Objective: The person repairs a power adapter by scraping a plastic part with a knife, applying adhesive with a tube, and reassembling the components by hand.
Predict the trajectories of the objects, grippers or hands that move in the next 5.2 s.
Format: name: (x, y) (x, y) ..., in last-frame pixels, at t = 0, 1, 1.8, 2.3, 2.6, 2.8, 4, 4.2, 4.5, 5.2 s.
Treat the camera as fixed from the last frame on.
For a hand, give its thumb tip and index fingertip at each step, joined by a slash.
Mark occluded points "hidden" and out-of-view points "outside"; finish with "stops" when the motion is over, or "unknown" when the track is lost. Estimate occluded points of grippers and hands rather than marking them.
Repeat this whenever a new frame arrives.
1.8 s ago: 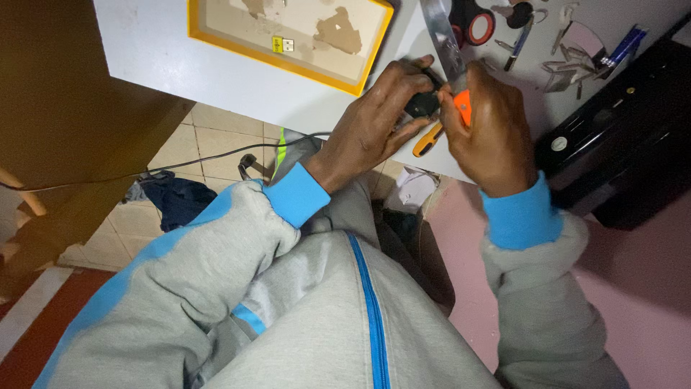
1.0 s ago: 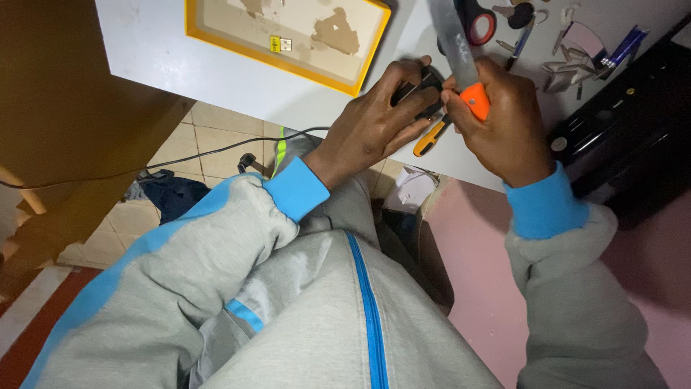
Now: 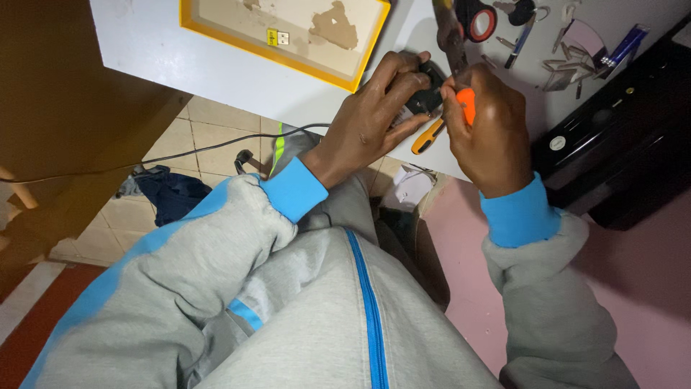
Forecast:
knife with orange handle: (461, 78) (458, 80) (430, 78) (454, 87) (461, 88) (476, 88) (592, 90) stops
black power adapter: (420, 89) (415, 90) (416, 91) (418, 90) (419, 90) (423, 92) (476, 81) stops
small metal pin: hidden hidden hidden hidden (440, 95) (446, 98) (475, 144) (472, 143) (466, 145) (473, 155)
left hand: (428, 123)/(425, 82) (432, 122)/(429, 86) (432, 121)/(425, 89) (428, 120)/(421, 87) (433, 121)/(422, 90) (434, 125)/(426, 83) (464, 149)/(466, 137) (466, 144)/(468, 133) (464, 153)/(469, 132) (472, 167)/(468, 148)
right hand: (442, 87)/(457, 88) (439, 91)/(451, 86) (434, 98)/(448, 96) (434, 100)/(449, 95) (444, 97)/(451, 102) (451, 94)/(455, 98) (488, 149)/(499, 123) (475, 149)/(472, 135) (479, 151)/(475, 142) (475, 161)/(474, 153)

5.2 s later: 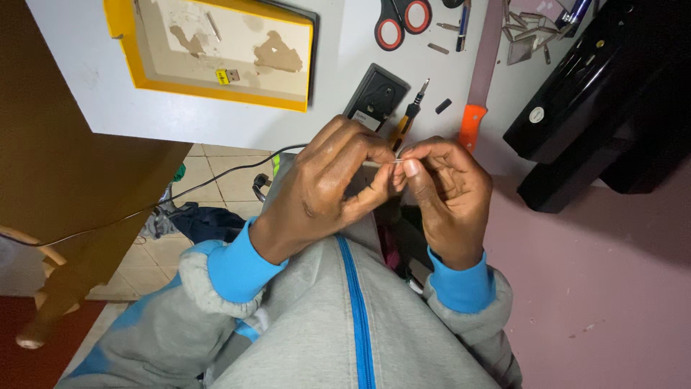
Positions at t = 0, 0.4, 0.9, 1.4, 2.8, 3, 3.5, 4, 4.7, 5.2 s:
small metal pin: (398, 160) (394, 168) (395, 176) hidden hidden hidden (412, 94) (392, 89) (393, 93) (393, 96)
left hand: (394, 172)/(383, 157) (389, 178)/(375, 164) (394, 180)/(376, 180) (394, 200)/(389, 175) (353, 212)/(345, 195) (355, 214)/(345, 196) (391, 122)/(377, 83) (386, 123)/(376, 81) (388, 126)/(378, 84) (387, 127)/(377, 90)
right hand: (408, 164)/(406, 157) (405, 170)/(404, 161) (403, 176)/(402, 171) (410, 188)/(409, 183) (388, 219)/(397, 214) (388, 204)/(398, 200) (415, 97)/(425, 96) (397, 99)/(404, 93) (391, 96)/(406, 95) (405, 101)/(413, 90)

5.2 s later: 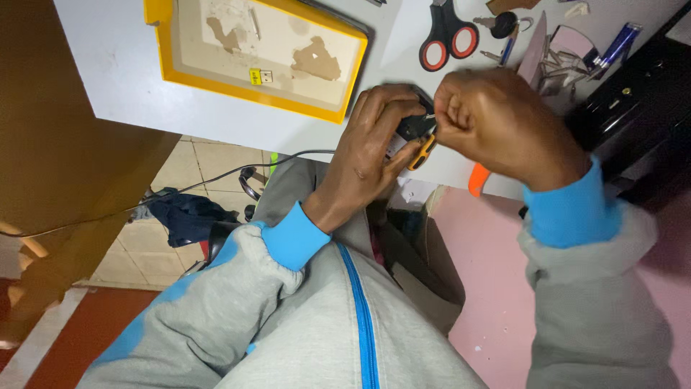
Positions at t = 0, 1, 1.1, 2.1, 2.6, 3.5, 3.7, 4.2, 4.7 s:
left hand: (420, 147)/(418, 111) (416, 149)/(410, 112) (415, 149)/(410, 113) (418, 149)/(408, 132) (418, 148)/(408, 131) (415, 149)/(407, 134) (415, 152)/(407, 133) (416, 152)/(407, 134) (416, 152)/(421, 126)
right hand: (440, 124)/(451, 114) (426, 124)/(441, 122) (428, 123)/(441, 122) (433, 127)/(436, 120) (430, 126)/(435, 121) (427, 125)/(433, 125) (432, 124)/(435, 127) (436, 125)/(439, 110) (431, 129)/(438, 117)

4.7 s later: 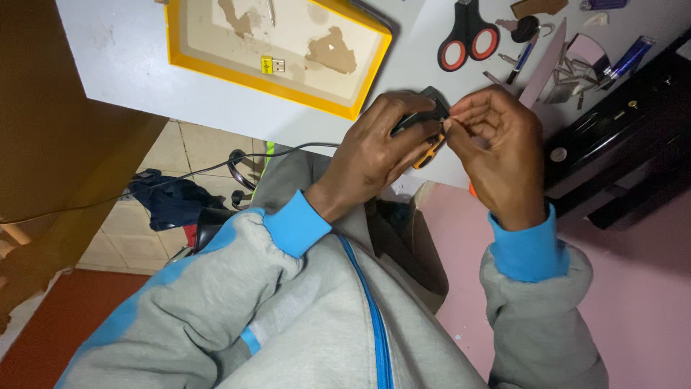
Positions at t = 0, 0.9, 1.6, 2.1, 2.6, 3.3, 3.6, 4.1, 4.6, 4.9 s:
black power adapter: (424, 117) (425, 119) (426, 120) (428, 120) (427, 121) (429, 123) (428, 123) (433, 127) (446, 118) (450, 122)
left hand: (429, 149)/(439, 122) (426, 156)/(435, 127) (428, 152)/(420, 132) (427, 152)/(424, 129) (428, 153)/(421, 134) (426, 156)/(421, 135) (428, 154)/(425, 131) (432, 154)/(442, 125) (453, 125)/(453, 114) (460, 141)/(462, 104)
right hand: (445, 126)/(453, 114) (442, 130)/(454, 132) (448, 130)/(451, 131) (441, 147)/(453, 128) (439, 134)/(446, 132) (442, 139)/(451, 130) (441, 133)/(446, 127) (458, 153)/(469, 145) (469, 136)/(492, 122) (470, 143)/(487, 140)

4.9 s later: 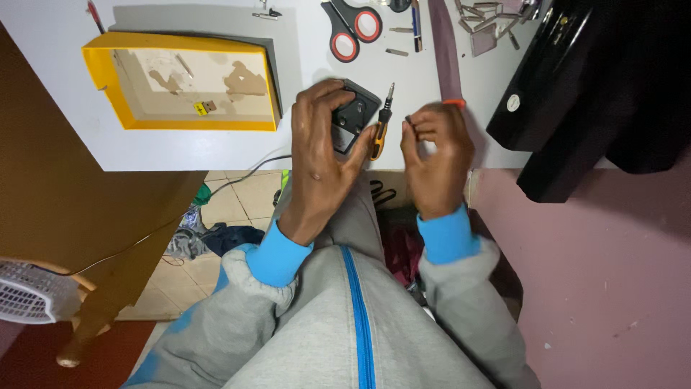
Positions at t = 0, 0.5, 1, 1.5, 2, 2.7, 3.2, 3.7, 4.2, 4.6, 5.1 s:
black power adapter: (351, 115) (360, 127) (338, 156) (331, 174) (329, 183) (329, 184) (324, 181) (324, 180) (318, 180) hidden hidden
small metal pin: hidden hidden (346, 148) (349, 164) (354, 181) (355, 191) (357, 198) (357, 198) hidden hidden hidden
small black plastic prong: (408, 119) (387, 134) (382, 156) (382, 166) (377, 183) (370, 192) (371, 196) (370, 196) (366, 197) (363, 200) (361, 202)
left hand: (373, 129)/(350, 95) (372, 144)/(358, 99) (363, 170)/(356, 135) (342, 190)/(352, 150) (345, 188)/(351, 170) (353, 197)/(350, 177) (352, 206)/(352, 183) (348, 210)/(351, 184) (353, 209)/(347, 185) (344, 211)/(340, 191) (338, 208)/(336, 181)
right hand: (407, 126)/(416, 119) (389, 142)/(388, 132) (393, 158)/(392, 150) (394, 170)/(382, 160) (388, 189)/(380, 180) (383, 200)/(376, 187) (382, 204)/(380, 199) (377, 205)/(377, 200) (373, 204)/(371, 193) (372, 204)/(370, 196) (369, 207)/(369, 198)

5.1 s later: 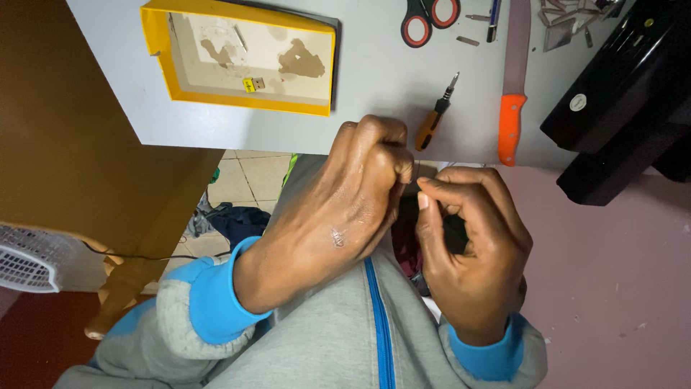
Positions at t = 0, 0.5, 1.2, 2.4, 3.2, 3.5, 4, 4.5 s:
black power adapter: hidden hidden (389, 197) (383, 204) (379, 214) (379, 215) (378, 215) (374, 212)
small black plastic prong: (415, 188) (412, 190) (409, 190) (426, 204) (426, 205) (425, 205) (424, 203) (412, 210)
left hand: (394, 192)/(401, 162) (392, 194)/(393, 172) (407, 199)/(396, 172) (378, 232)/(390, 172) (380, 235)/(385, 183) (379, 235)/(386, 183) (376, 235)/(386, 183) (395, 220)/(385, 186)
right hand: (423, 194)/(425, 185) (422, 197)/(427, 188) (416, 197)/(423, 190) (431, 203)/(437, 192) (428, 206)/(434, 196) (428, 205)/(434, 192) (427, 204)/(432, 191) (413, 209)/(420, 195)

